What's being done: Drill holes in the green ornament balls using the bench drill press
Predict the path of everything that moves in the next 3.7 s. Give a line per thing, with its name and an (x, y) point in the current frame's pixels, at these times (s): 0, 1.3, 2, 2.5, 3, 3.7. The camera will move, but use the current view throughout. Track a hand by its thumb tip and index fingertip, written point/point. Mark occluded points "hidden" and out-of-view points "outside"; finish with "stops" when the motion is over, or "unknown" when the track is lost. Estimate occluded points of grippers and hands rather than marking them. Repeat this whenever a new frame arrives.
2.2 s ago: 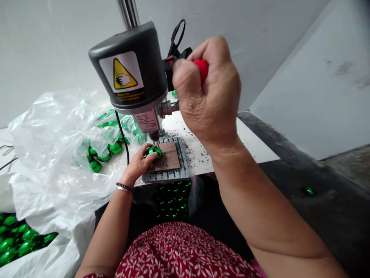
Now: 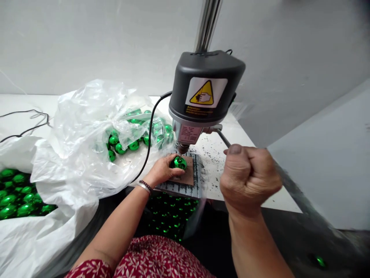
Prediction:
green ornament ball: hidden (135, 145) (152, 159) (171, 159) (176, 162) (178, 164)
drill press lever with red knob: (238, 157) (259, 112) (260, 115) (275, 113) (279, 110) (268, 122)
left hand: (183, 172)/(182, 160) (133, 148)/(138, 145) (153, 165)/(155, 151) (177, 163)/(170, 150) (177, 170)/(177, 156) (180, 171)/(179, 157)
right hand: (232, 149)/(226, 160) (260, 81)/(242, 105) (261, 83)/(247, 110) (267, 84)/(260, 112) (268, 82)/(271, 113) (269, 92)/(255, 118)

